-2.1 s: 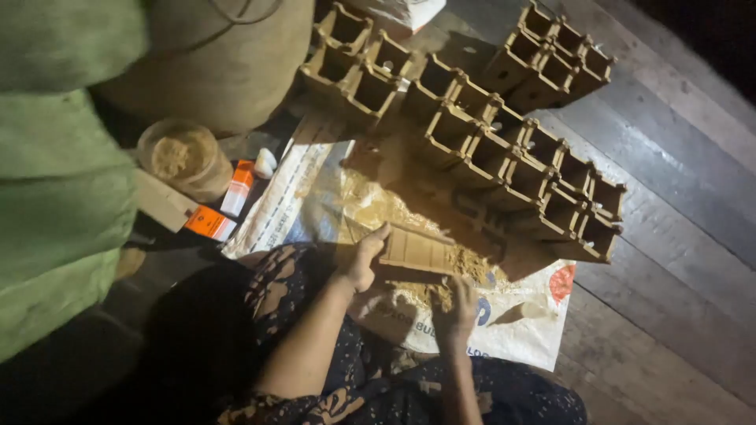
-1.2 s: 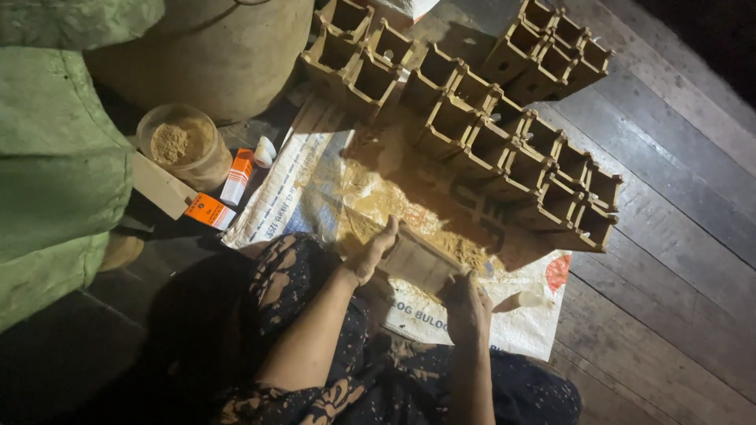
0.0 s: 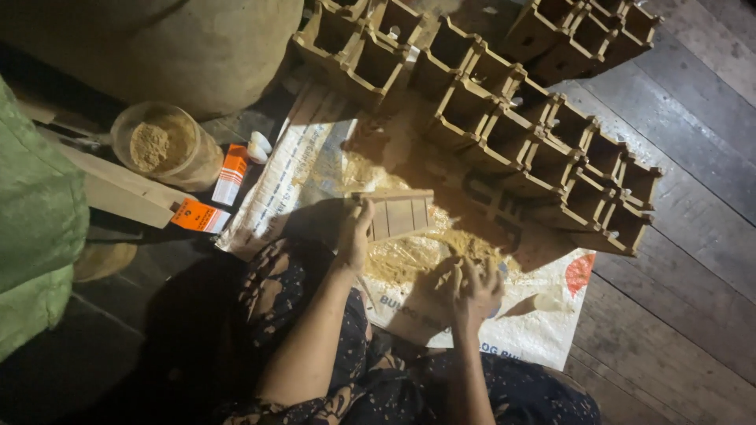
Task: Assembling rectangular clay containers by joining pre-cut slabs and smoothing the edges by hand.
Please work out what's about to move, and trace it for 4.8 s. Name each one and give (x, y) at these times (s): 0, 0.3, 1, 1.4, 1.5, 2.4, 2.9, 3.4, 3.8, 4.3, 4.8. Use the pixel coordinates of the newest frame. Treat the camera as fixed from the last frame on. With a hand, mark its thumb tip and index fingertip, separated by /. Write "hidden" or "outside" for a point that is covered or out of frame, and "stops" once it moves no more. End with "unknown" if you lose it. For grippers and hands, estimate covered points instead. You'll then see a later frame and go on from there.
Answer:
rectangular brown grooved container: (397, 215) (410, 233) (417, 249) (419, 251) (420, 253) (422, 256) (421, 255) (418, 246) stops
left hand: (373, 183)/(378, 204) (392, 206)/(384, 207) (403, 217)/(395, 219) (413, 227)/(406, 240) (413, 227)/(405, 242) (417, 230)/(405, 251) (415, 234)/(406, 246) (405, 223)/(403, 232) (414, 231)/(400, 250) (417, 235)/(402, 242) (415, 228)/(405, 249)
right hand: (450, 266)/(463, 255) (452, 269)/(457, 263) (433, 277)/(441, 271) (431, 285)/(446, 271) (440, 282)/(449, 270) (428, 282)/(449, 276) (426, 272)/(445, 273) (452, 282)/(451, 283) (420, 269)/(421, 263) (411, 280)/(417, 267) (406, 284)/(408, 273)

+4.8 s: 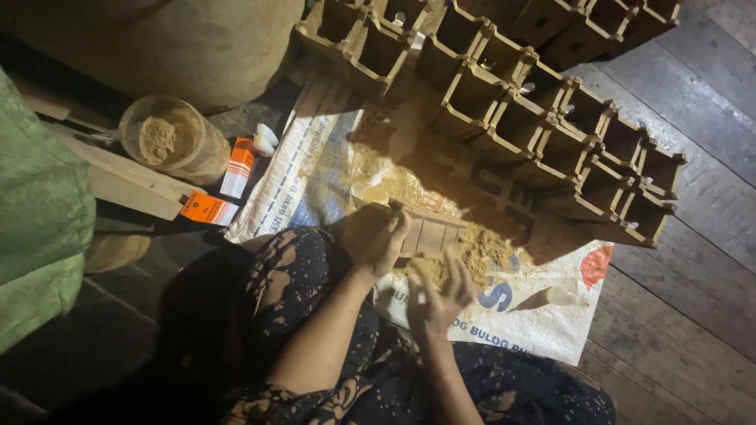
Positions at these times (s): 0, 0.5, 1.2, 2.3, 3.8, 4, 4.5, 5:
left hand: (420, 216)/(411, 237) (402, 213)/(396, 245) (411, 218)/(399, 248) (360, 212)/(354, 220) (406, 212)/(406, 228) (399, 208)/(399, 224) (400, 217)/(394, 226) (390, 222)/(378, 228)
right hand: (412, 273)/(414, 262) (454, 276)/(453, 281) (399, 273)/(400, 259) (426, 274)/(435, 258) (389, 278)/(397, 263) (447, 271)/(453, 267) (448, 274)/(450, 279) (402, 259)/(403, 259)

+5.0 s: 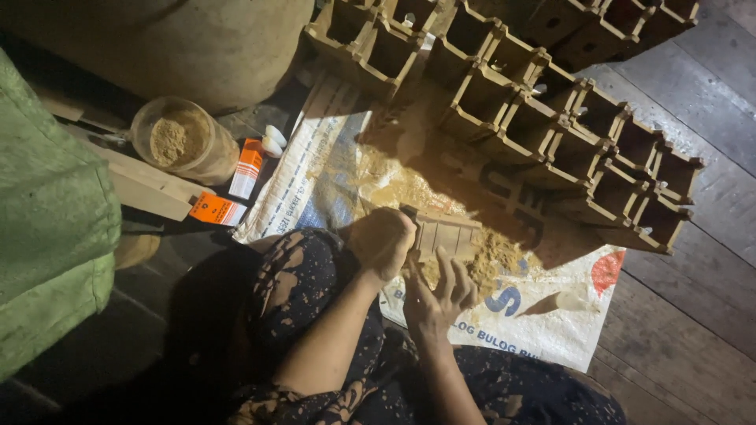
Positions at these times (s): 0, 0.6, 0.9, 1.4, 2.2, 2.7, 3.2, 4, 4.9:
left hand: (397, 226)/(385, 231) (380, 225)/(367, 229) (373, 224)/(360, 228) (367, 222)/(360, 227) (366, 213)/(370, 225) (387, 218)/(396, 236) (423, 225)/(412, 240) (422, 221)/(407, 231) (417, 225)/(408, 233)
right hand: (409, 263)/(410, 264) (409, 271)/(413, 255) (412, 266)/(457, 226) (429, 253)/(460, 230) (470, 273)/(485, 257) (466, 273)/(467, 275) (455, 271)/(472, 268) (455, 275)/(476, 263) (446, 267)/(444, 264)

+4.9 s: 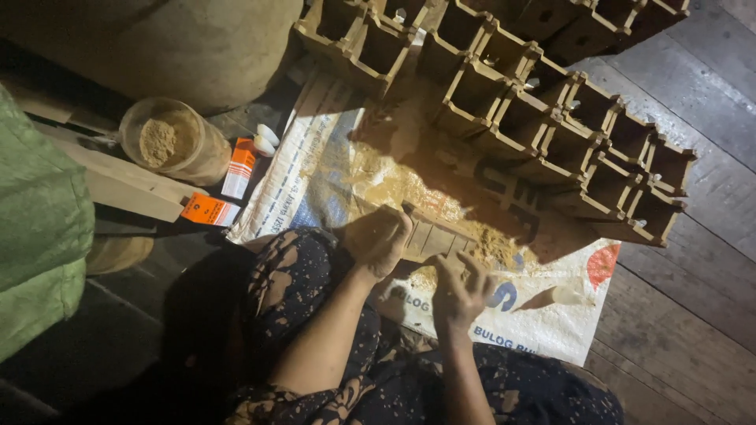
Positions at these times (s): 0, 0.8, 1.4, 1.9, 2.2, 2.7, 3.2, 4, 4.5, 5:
left hand: (413, 220)/(404, 229) (414, 222)/(407, 241) (398, 214)/(399, 240) (409, 220)/(404, 244) (410, 222)/(406, 244) (414, 225)/(408, 245) (411, 223)/(407, 247) (416, 224)/(410, 242) (409, 214)/(407, 243) (369, 205)/(367, 218)
right hand: (442, 262)/(440, 259) (422, 277)/(431, 259) (453, 287)/(452, 278) (439, 262)/(436, 266) (423, 270)/(424, 264) (408, 277)/(414, 260) (405, 280)/(408, 262) (452, 266)/(450, 273) (419, 274)/(423, 259) (449, 277)/(453, 271)

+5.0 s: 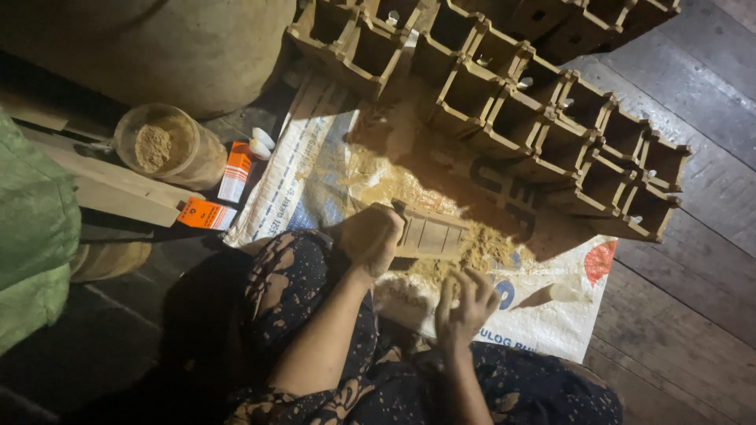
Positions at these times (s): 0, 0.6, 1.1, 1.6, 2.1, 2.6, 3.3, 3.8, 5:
small white glue bottle: (566, 293) (566, 293) (566, 293) (566, 293) (566, 293) (454, 265) (458, 264) (442, 276) (418, 281)
left hand: (363, 208)/(361, 222) (409, 226)/(416, 247) (421, 232)/(411, 247) (412, 233)/(392, 240) (397, 232)/(377, 233) (366, 222)/(352, 226) (351, 213)/(345, 220) (358, 201)/(352, 223) (365, 211)/(358, 229)
right hand: (445, 279)/(449, 272) (451, 270)/(448, 271) (412, 256)/(421, 255) (496, 261)/(495, 267) (550, 285)/(578, 306) (424, 261)/(452, 261) (441, 269)/(450, 259) (431, 283)/(445, 270) (413, 281)/(422, 270)

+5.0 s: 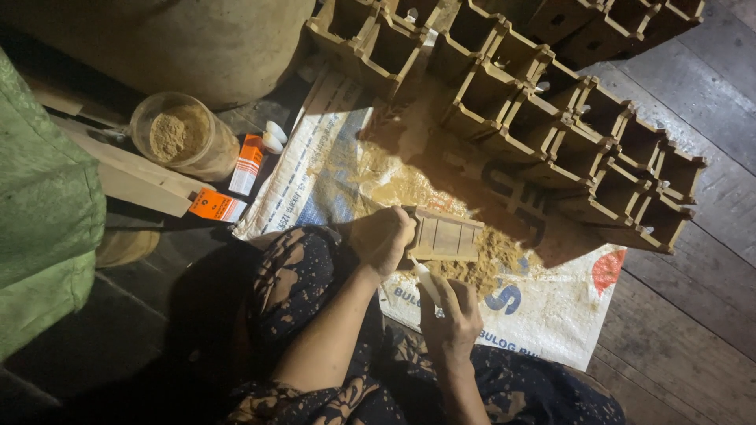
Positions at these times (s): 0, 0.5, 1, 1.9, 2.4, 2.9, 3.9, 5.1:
small white glue bottle: (429, 284) (428, 284) (426, 285) (432, 288) (439, 286) (448, 288) (469, 289) (556, 297)
left hand: (377, 212)/(368, 229) (409, 208)/(403, 245) (405, 211)/(400, 244) (411, 213)/(404, 247) (407, 212)/(399, 243) (382, 204)/(376, 229) (404, 212)/(403, 245) (440, 239)/(417, 246)
right hand: (423, 284)/(432, 274) (421, 283)/(429, 274) (421, 282)/(428, 275) (425, 284)/(434, 275) (434, 284)/(441, 278) (443, 283)/(450, 280) (461, 280)/(471, 280) (546, 299)/(555, 295)

